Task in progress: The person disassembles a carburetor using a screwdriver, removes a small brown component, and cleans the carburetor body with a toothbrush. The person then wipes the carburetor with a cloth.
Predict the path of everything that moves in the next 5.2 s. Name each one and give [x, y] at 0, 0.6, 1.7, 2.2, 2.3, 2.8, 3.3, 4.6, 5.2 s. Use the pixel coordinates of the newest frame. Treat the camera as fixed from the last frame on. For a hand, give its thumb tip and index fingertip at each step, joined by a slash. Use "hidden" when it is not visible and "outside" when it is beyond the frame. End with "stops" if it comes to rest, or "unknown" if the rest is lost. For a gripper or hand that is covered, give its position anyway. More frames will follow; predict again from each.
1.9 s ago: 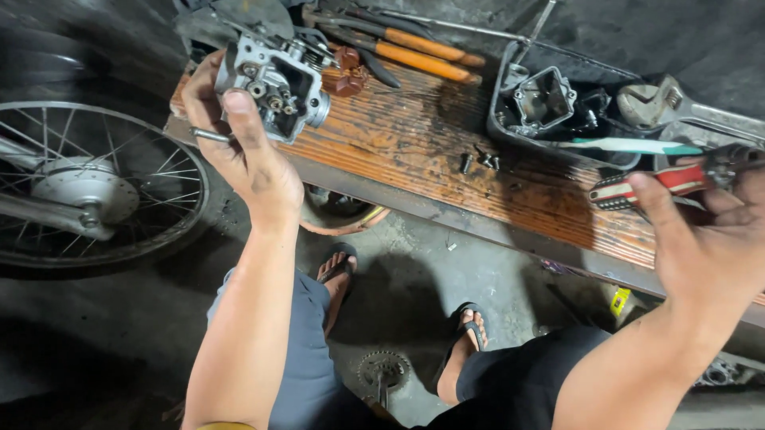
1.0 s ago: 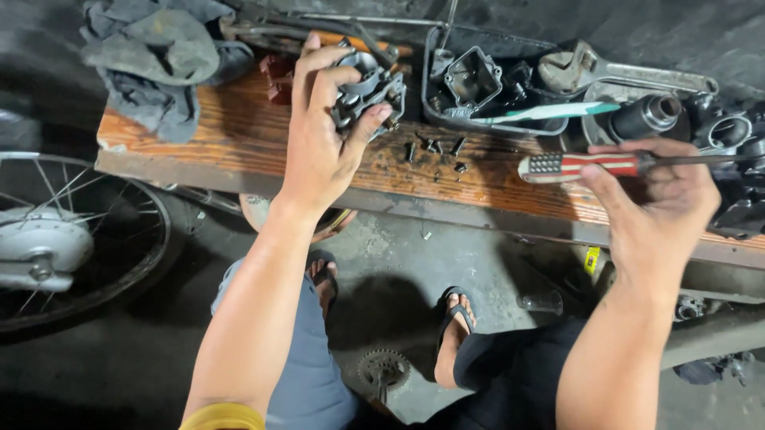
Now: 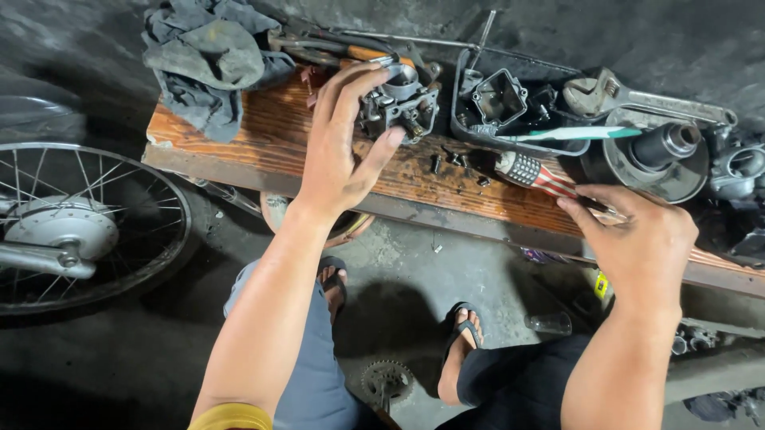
silver carburetor body: [398, 102] [373, 102] stops
screwdriver with American flag handle: [556, 184] [544, 180] [530, 179] stops
small brown carburetor float: [311, 84] [311, 84] [341, 168] [364, 170] [369, 169] [448, 169] [530, 200] [470, 188] [450, 211]
small gray-green cloth: [209, 55] [209, 55] [209, 55] [204, 54] [200, 49] [428, 209] [485, 229] [408, 216] [412, 261]
left hand: [406, 132]/[387, 74] [322, 124]/[309, 58] [319, 213]/[290, 184] [208, 77]/[198, 73] [157, 51]/[141, 48] [412, 196]/[381, 135] [507, 219]/[512, 188] [424, 212]/[415, 191] [427, 206]/[451, 185]
right hand: [569, 202]/[585, 187] [557, 178]/[571, 162] [326, 215]/[331, 137] [348, 212]/[357, 142] [352, 209]/[362, 138] [424, 194]/[444, 149] [510, 219]/[549, 181] [449, 217]/[488, 155] [445, 254]/[491, 164]

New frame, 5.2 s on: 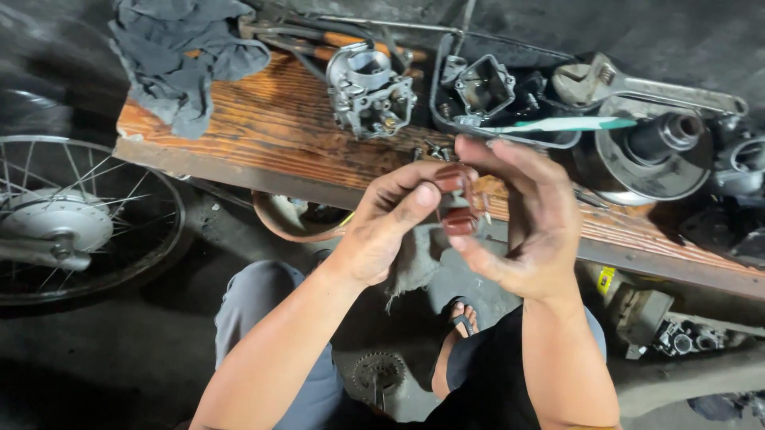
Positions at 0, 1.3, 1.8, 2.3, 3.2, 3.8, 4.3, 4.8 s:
small brown carburetor float: [458, 199] [479, 185] [479, 190] [476, 190] [491, 203] [485, 205] [473, 227] [468, 209]
small gray-green cloth: [418, 251] [537, 211] [532, 214] [533, 217] [523, 233] [555, 203] [527, 236] [505, 219]
left hand: [433, 195]/[459, 172] [478, 218]/[477, 164] [479, 216]/[482, 164] [478, 215]/[480, 162] [486, 231]/[485, 189] [465, 204]/[506, 179] [471, 208]/[489, 233] [460, 193]/[483, 174]
right hand: [452, 245]/[502, 150] [519, 220]/[529, 195] [505, 216]/[522, 191] [503, 214]/[520, 191] [511, 207]/[528, 194] [582, 190]/[593, 176] [501, 222]/[516, 207] [502, 185]/[517, 179]

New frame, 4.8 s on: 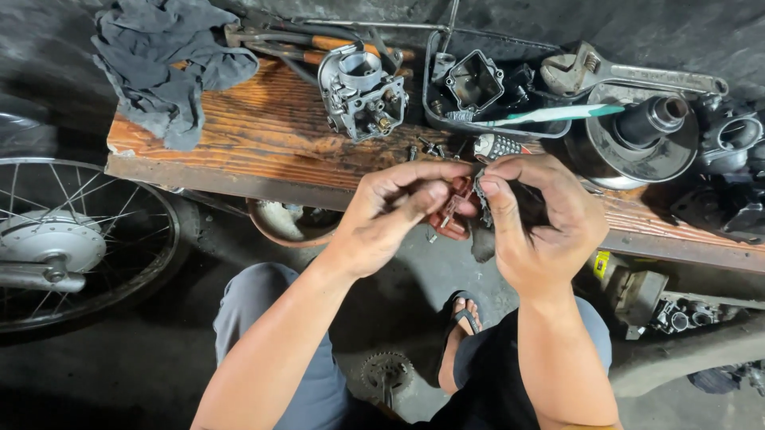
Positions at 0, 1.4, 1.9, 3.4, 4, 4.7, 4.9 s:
small brown carburetor float: [452, 208] [433, 193] [434, 188] [442, 211] [429, 203] [433, 218] [437, 225]
small gray-green cloth: [485, 217] [494, 233] [479, 220] [475, 199] [461, 237] [471, 211] [471, 219]
left hand: [442, 192]/[465, 171] [450, 241]/[407, 172] [448, 232]/[416, 170] [448, 253]/[425, 180] [437, 245]/[419, 167] [427, 256]/[429, 198] [429, 262]/[434, 205]
right hand: [484, 182]/[498, 174] [478, 228]/[521, 208] [470, 222]/[496, 219] [475, 196]/[493, 182] [459, 250]/[469, 203] [466, 218]/[472, 184] [468, 225]/[477, 191]

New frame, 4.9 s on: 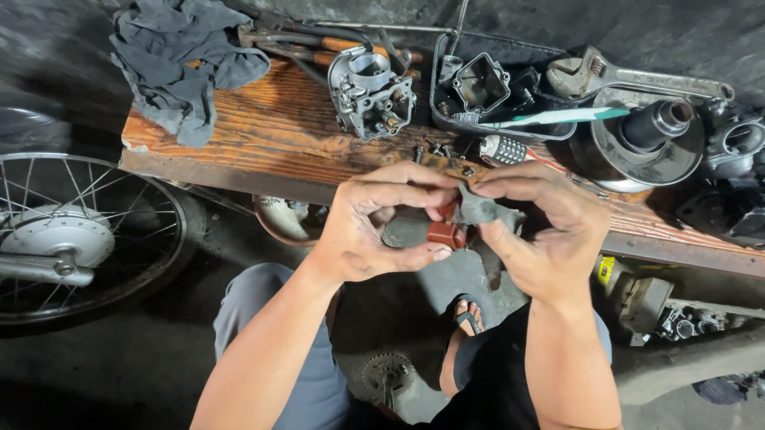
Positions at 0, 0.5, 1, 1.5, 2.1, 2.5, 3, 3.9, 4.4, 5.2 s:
small brown carburetor float: [447, 222] [453, 208] [424, 193] [394, 183] [460, 179] [513, 203] [462, 167] [426, 176] [397, 165] [393, 129]
small gray-green cloth: [480, 217] [508, 199] [462, 239] [444, 207] [503, 215] [476, 221] [413, 187] [193, 64] [207, 74] [207, 74]
left hand: [438, 259]/[444, 202] [440, 247]/[446, 181] [419, 241]/[399, 165] [403, 221]/[364, 164] [470, 215]/[433, 161] [511, 240]/[500, 172] [458, 225]/[413, 125] [262, 83]/[184, 38] [398, 182]/[391, 151] [389, 146]/[365, 119]
right hand: [477, 223]/[486, 189] [515, 196]/[524, 170] [481, 184]/[481, 178] [448, 199]/[466, 144] [519, 188]/[551, 170] [564, 193]/[520, 166] [494, 165]/[472, 149] [444, 175]/[428, 153] [424, 170]/[420, 147] [411, 146]/[422, 124]

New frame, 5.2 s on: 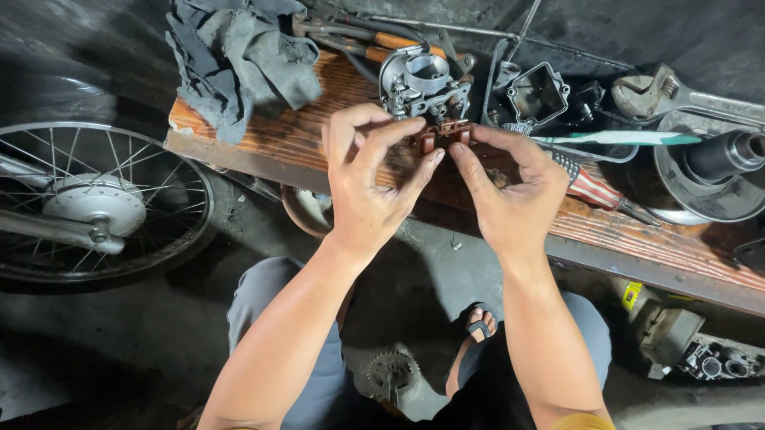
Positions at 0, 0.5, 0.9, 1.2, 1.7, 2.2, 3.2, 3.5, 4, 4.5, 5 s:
silver carburetor body: [424, 91] [424, 91] [424, 91] [424, 91] [424, 91] [422, 92] [425, 104] [428, 104] [432, 106] stops
screwdriver with American flag handle: [594, 189] [594, 189] [594, 189] [594, 189] [594, 189] [594, 189] [594, 189] [608, 198] [604, 207] [721, 233] [587, 210]
left hand: [436, 152]/[417, 122] [432, 148]/[431, 122] [434, 151]/[420, 126] [438, 147]/[428, 127] [438, 144]/[430, 124] [434, 146]/[431, 120] [446, 128]/[419, 83] [448, 126]/[422, 85] [451, 128]/[429, 87] [448, 125]/[426, 86] [457, 125]/[432, 87]
right hand: [459, 153]/[474, 132] [451, 154]/[466, 121] [455, 148]/[471, 124] [456, 143]/[474, 121] [458, 139]/[472, 125] [454, 142]/[469, 124] [500, 142]/[509, 124] [553, 188]/[570, 161] [556, 212]/[574, 189] [690, 220]/outside [611, 252]/[672, 245]

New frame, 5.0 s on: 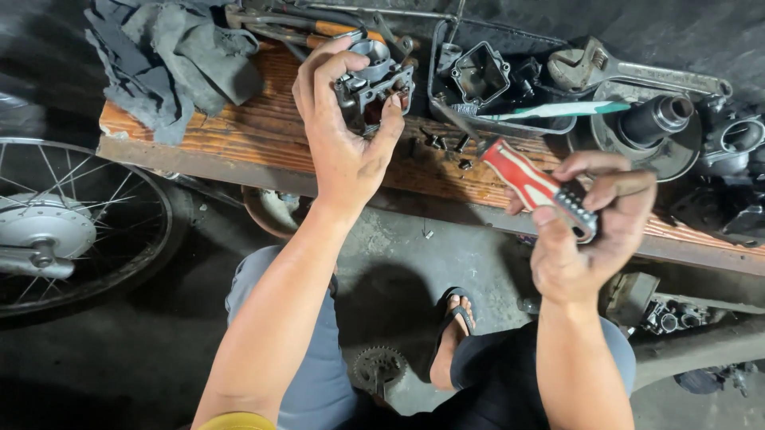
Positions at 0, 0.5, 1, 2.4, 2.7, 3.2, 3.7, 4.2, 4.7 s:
screwdriver with American flag handle: [516, 171] [488, 170] [486, 169] [501, 144] [502, 134] [506, 136] [517, 132] [504, 142] [507, 144]
left hand: [397, 104]/[365, 66] [406, 110]/[373, 72] [407, 108]/[373, 70] [407, 108]/[374, 87] [408, 102]/[374, 84] [409, 104]/[377, 86] stops
right hand: [546, 211]/[599, 198] [513, 206]/[557, 197] [510, 203]/[556, 197] [561, 167]/[550, 150] [553, 167]/[572, 137] [539, 185]/[565, 140] [539, 179]/[556, 130] [571, 166]/[539, 163] [541, 175]/[547, 156]

